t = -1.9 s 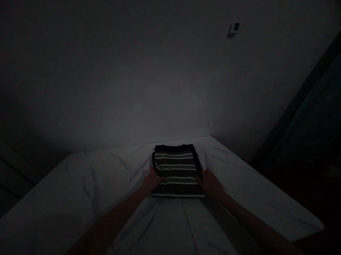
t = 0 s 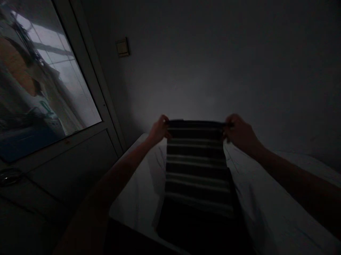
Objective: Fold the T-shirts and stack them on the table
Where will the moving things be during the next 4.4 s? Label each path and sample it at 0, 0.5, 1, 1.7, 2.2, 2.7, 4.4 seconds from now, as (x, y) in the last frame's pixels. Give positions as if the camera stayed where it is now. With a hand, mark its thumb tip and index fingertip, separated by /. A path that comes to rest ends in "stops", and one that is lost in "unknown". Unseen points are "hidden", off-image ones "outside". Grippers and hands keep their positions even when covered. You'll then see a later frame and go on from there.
dark striped T-shirt: (197, 170) (157, 137) (153, 171) stops
black T-shirt: hidden (201, 208) (201, 208) (191, 156) (144, 141) (140, 179) hidden
left hand: (169, 126)/(170, 123) (123, 119)/(121, 121) unknown
right hand: (224, 132)/(226, 129) (160, 159)/(158, 158) (193, 187)/(188, 183) (219, 133)/(218, 130) (154, 168)/(147, 163) (196, 185)/(191, 181) (206, 172)/(204, 167)

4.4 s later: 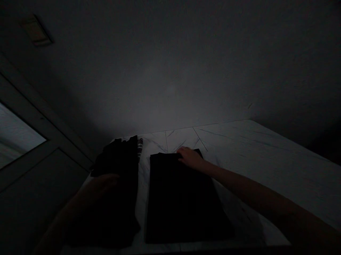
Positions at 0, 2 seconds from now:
white T-shirt with black lettering: (234, 212) (190, 200)
left hand: (116, 178)/(119, 177) (153, 163)/(155, 157)
right hand: (180, 161)/(177, 157) (209, 157)/(206, 156)

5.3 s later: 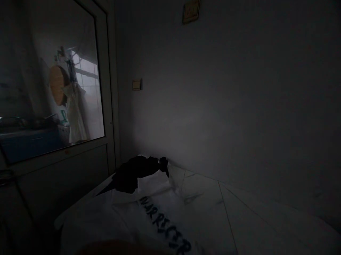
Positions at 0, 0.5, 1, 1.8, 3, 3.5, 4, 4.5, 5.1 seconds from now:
white T-shirt with black lettering: (155, 220) (158, 217) (162, 213) (190, 186) (216, 200) (210, 213) (207, 210) (213, 214) (215, 213)

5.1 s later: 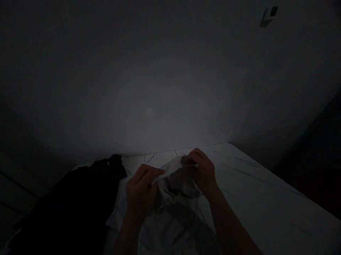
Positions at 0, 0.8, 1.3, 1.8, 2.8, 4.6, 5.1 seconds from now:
white T-shirt with black lettering: (173, 209) (165, 218) (161, 222) (163, 219) (153, 164) (179, 228) (169, 209)
left hand: (153, 178)/(164, 174) (158, 171)/(159, 173) (161, 177)/(162, 172) (151, 177)/(159, 175) (94, 44)/(88, 56) (87, 129)/(87, 133) (138, 161)/(138, 162)
right hand: (188, 160)/(187, 165) (187, 167)/(183, 173) (165, 179)/(165, 178) (173, 176)/(166, 175) (220, 63)/(213, 70) (268, 114)/(256, 123) (194, 154)/(194, 156)

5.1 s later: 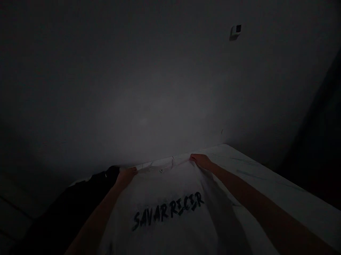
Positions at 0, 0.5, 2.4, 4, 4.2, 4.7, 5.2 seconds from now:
white T-shirt with black lettering: (169, 220) (167, 205) (176, 237) (167, 210) (167, 214) (176, 239) (176, 239)
left hand: (135, 171)/(136, 171) (139, 166)/(140, 165) outside/(118, 246) (138, 165)/(138, 166) (141, 166)/(140, 164) (166, 227)/(172, 211) outside
right hand: (190, 158)/(191, 160) (187, 156)/(186, 156) (238, 215)/(232, 204) (193, 155)/(192, 156) (187, 156)/(186, 154) (181, 222)/(169, 201) outside

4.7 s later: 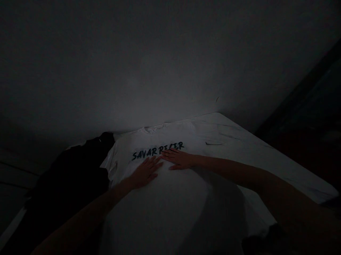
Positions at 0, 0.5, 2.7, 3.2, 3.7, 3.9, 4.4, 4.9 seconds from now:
white T-shirt with black lettering: (165, 181) (165, 181) (166, 165) (168, 165) (167, 165) (162, 165) (162, 165) hidden
left hand: (157, 174)/(163, 164) outside/(163, 254) (107, 159)/(106, 159) (100, 152)/(101, 151) (86, 150)/(89, 147) (109, 141)/(111, 138) unknown
right hand: (170, 170)/(161, 157) outside/(199, 240) (128, 147)/(125, 147) (121, 151)/(121, 144) (119, 150)/(122, 142) (120, 150)/(121, 142) (197, 132)/(196, 127) unknown

